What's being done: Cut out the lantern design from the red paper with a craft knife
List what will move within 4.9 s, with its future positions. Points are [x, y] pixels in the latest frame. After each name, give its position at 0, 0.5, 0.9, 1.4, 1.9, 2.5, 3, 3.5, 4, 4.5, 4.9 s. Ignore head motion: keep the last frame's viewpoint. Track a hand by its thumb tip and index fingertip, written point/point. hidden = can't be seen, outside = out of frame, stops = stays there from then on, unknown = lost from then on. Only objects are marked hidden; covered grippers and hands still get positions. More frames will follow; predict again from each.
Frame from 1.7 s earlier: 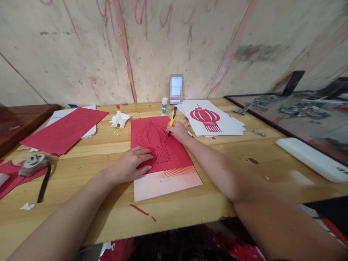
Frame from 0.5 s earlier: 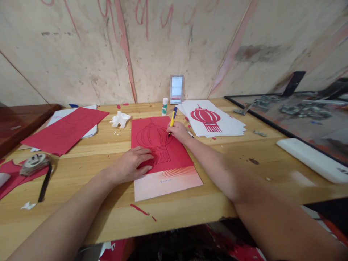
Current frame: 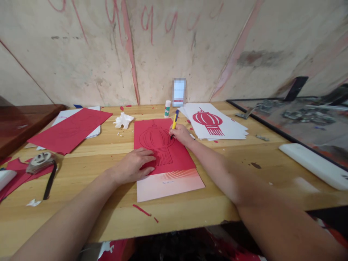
yellow and blue pen-style craft knife: [175, 122] [173, 122] [178, 125] [179, 125] [181, 124] [157, 138] [159, 139] [159, 139] [159, 139] [157, 137] [163, 121]
right hand: [170, 132]/[171, 133] [169, 133]/[170, 134] [171, 133]/[173, 135] [172, 134]/[173, 135] [172, 131]/[173, 132] [163, 142]/[168, 143] unknown

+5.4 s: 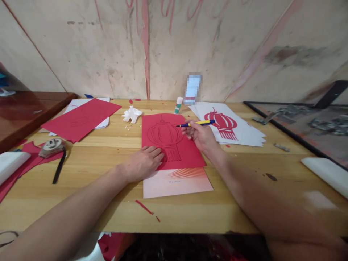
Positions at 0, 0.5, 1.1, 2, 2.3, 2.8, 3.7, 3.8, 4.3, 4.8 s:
left hand: [161, 162]/[163, 158] [162, 161]/[164, 155] [160, 158]/[161, 149] [158, 156]/[156, 144] stops
right hand: [188, 122]/[188, 123] [187, 124]/[192, 126] [186, 132]/[188, 134] [188, 132]/[188, 134] stops

